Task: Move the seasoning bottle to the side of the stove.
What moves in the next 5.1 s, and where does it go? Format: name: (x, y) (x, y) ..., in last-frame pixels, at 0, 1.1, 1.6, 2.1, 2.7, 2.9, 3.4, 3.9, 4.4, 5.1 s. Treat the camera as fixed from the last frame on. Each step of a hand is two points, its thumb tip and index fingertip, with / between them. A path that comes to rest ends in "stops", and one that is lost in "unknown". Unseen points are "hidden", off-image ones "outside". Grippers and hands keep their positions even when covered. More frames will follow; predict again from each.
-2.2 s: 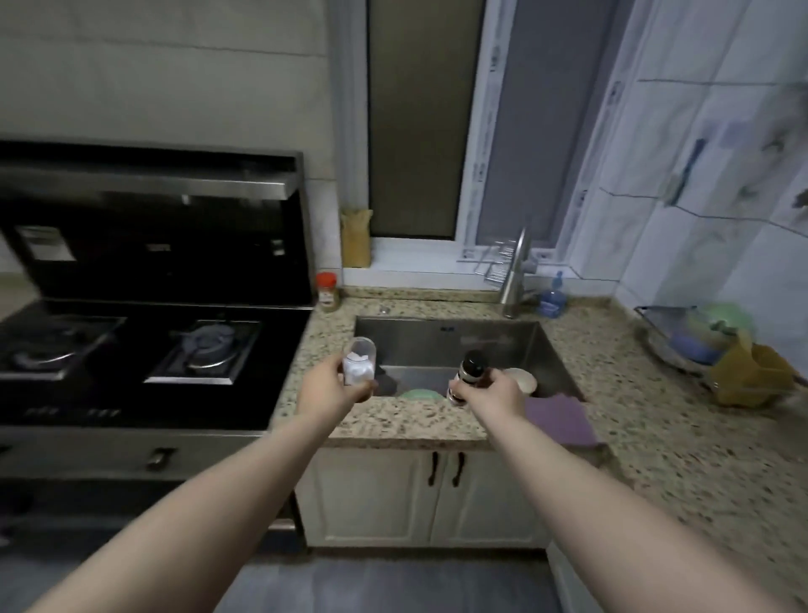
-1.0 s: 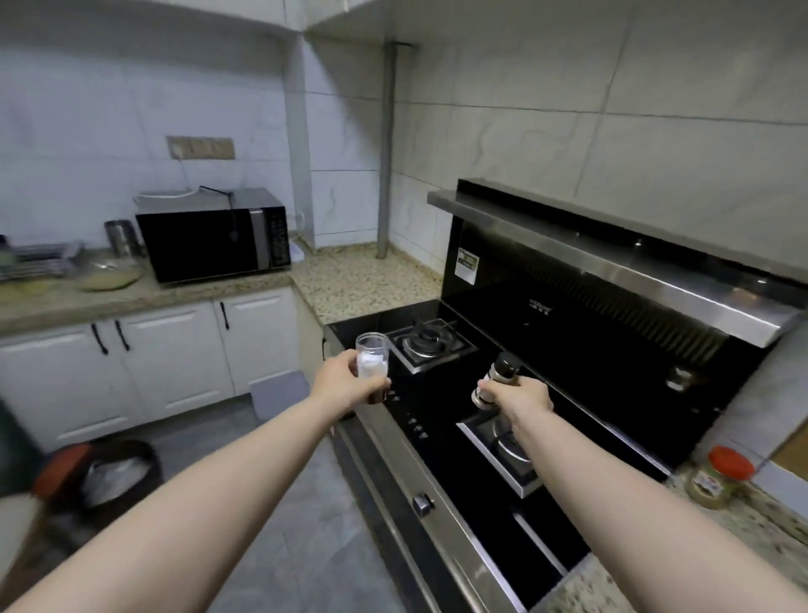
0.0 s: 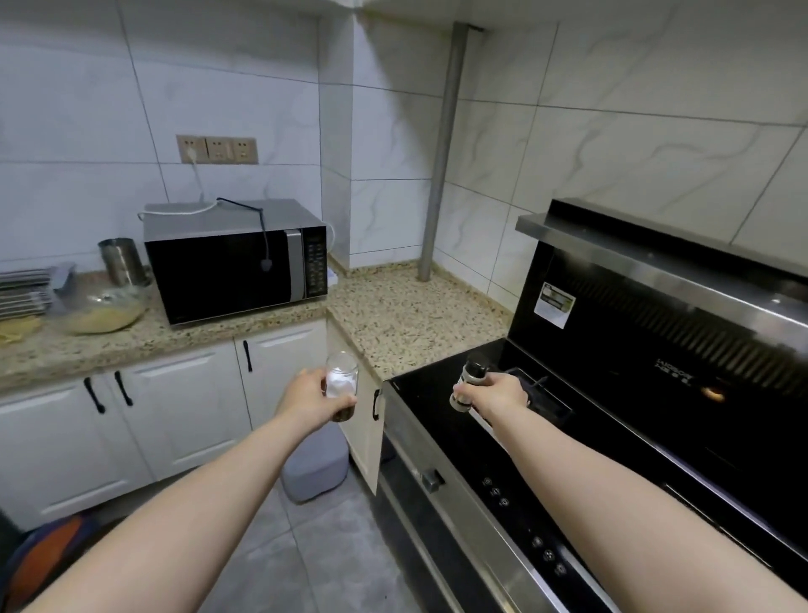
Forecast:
clear seasoning bottle with white top: (341, 383) (379, 281) (399, 257) (436, 269) (441, 287) (444, 297) (453, 300) (476, 303) (485, 302) (500, 306)
small black-capped seasoning bottle: (468, 386) (450, 300) (449, 291) (479, 300) (481, 314) (482, 316) (481, 322) (502, 316) (509, 316) (513, 314)
left hand: (356, 399)/(338, 393) (387, 287)/(377, 281) (404, 270)/(399, 258) (438, 281)/(433, 270) (441, 298)/(439, 289) (441, 307)/(441, 301) (453, 309)/(455, 302) (476, 311)/(479, 304) (484, 312)/(487, 303) (498, 315)/(503, 308)
right hand: (454, 384)/(463, 383) (438, 301)/(448, 305) (439, 290)/(449, 295) (471, 299)/(480, 303) (470, 313)/(480, 319) (471, 316)/(481, 321) (475, 321)/(482, 327) (495, 318)/(495, 321) (503, 313)/(511, 320) (494, 326)/(501, 324)

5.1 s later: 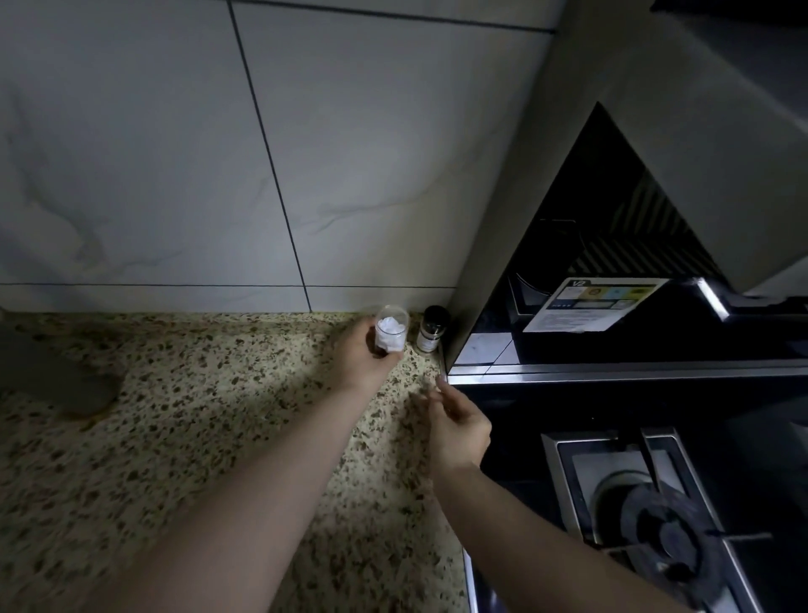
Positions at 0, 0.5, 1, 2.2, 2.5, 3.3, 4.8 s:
left hand: (405, 357)/(390, 326) (390, 384)/(387, 384) (658, 439)/(676, 443) unknown
right hand: (435, 397)/(440, 379) (474, 410)/(474, 398) (792, 461)/(787, 459) unknown

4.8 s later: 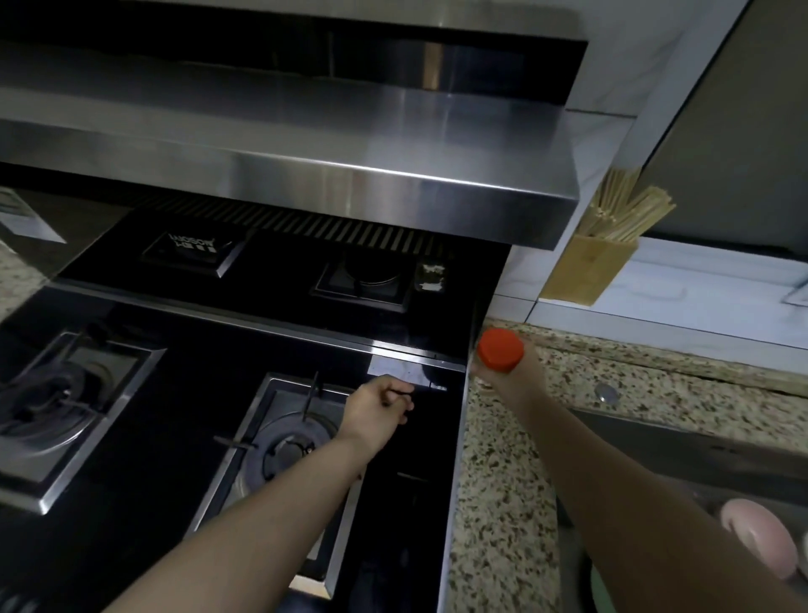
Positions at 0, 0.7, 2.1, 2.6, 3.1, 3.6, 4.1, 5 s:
red-lidded seasoning jar: (497, 356) (240, 412) outside outside outside outside (8, 256) (27, 243)
left hand: (395, 401)/(409, 394) (151, 413)/(164, 398) outside outside outside outside outside outside
right hand: (470, 366)/(504, 342) (196, 418)/(226, 378) outside outside outside outside outside outside

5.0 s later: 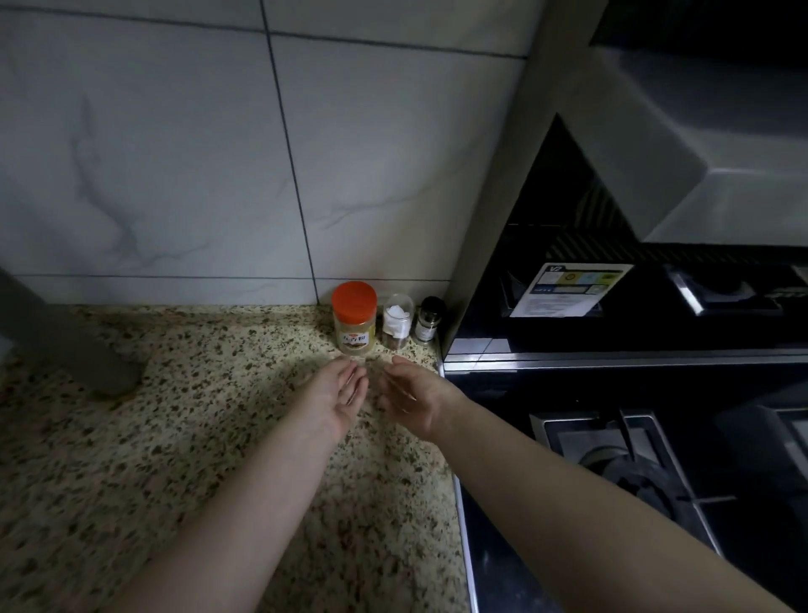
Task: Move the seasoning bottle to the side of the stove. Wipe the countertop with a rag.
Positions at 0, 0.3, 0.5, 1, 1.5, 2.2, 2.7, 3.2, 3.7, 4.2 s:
left hand: (356, 361)/(357, 359) (419, 367)/(419, 357) (504, 383)/(513, 372) outside outside unknown
right hand: (379, 371)/(384, 361) (467, 377)/(473, 361) (581, 394)/(599, 382) outside outside unknown

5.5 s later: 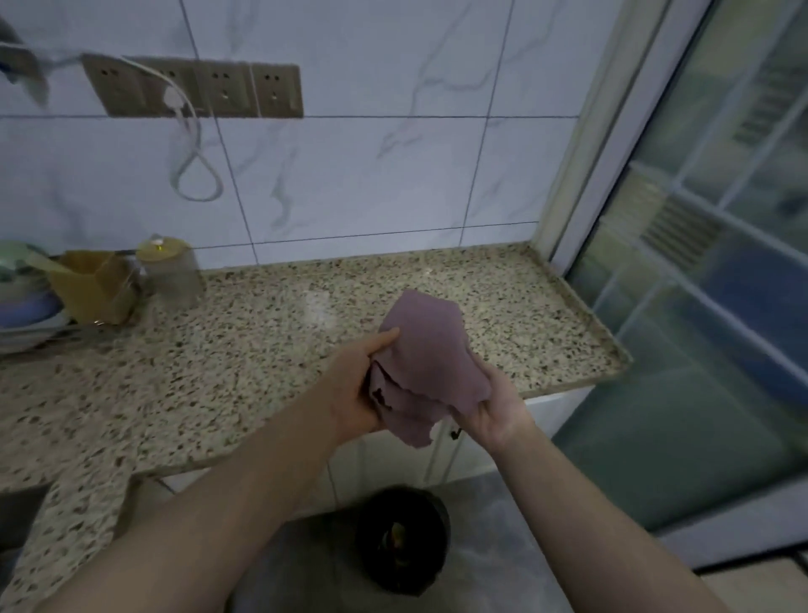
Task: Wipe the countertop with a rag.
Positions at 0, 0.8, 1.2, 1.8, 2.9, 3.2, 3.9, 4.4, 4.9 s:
purple rag: (425, 364) (550, 325) (549, 316) (529, 287) (526, 296) (519, 284) (553, 328) (537, 323) (564, 348)
left hand: (404, 332)/(430, 348) (533, 296)/(535, 273) (504, 289)/(504, 279) (471, 295)/(466, 292) (477, 291)/(469, 277) stops
right hand: (463, 348)/(430, 348) (597, 330)/(549, 318) (584, 304)/(558, 296) (525, 277)/(525, 268) (507, 292)/(501, 278) (502, 279)/(497, 268) (532, 319)/(536, 306) (523, 322)/(515, 308) (546, 335)/(545, 326)

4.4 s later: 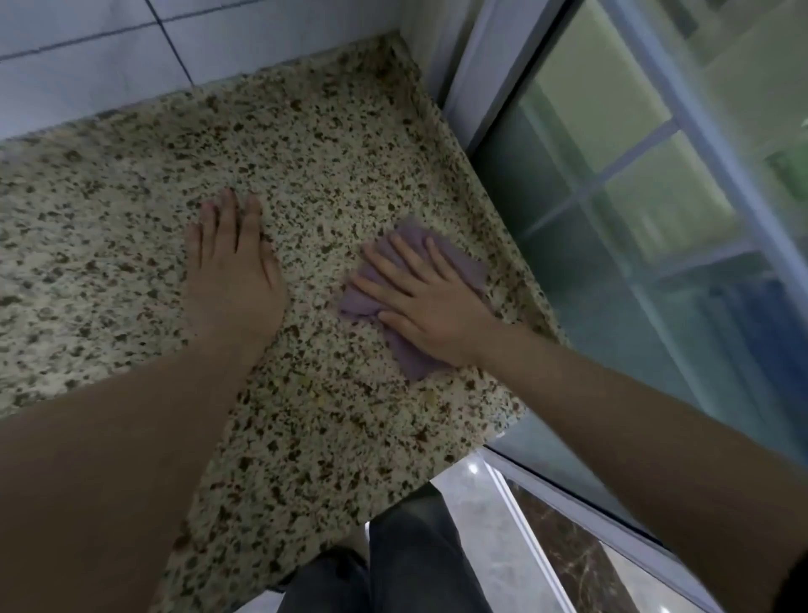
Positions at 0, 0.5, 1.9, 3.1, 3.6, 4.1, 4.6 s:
purple rag: (414, 296) (466, 366) (404, 341) (319, 250) (213, 269) (121, 224) (146, 297)
left hand: (263, 243)/(244, 200) (262, 243)/(243, 200) (22, 467)/(19, 410) (49, 381)/outside (54, 384)/outside stops
right hand: (383, 309)/(364, 268) (428, 355)/(428, 311) (396, 307)/(388, 242) (286, 240)/(285, 193) (168, 286)/(144, 253) (79, 251)/(48, 222) (121, 317)/(59, 288)

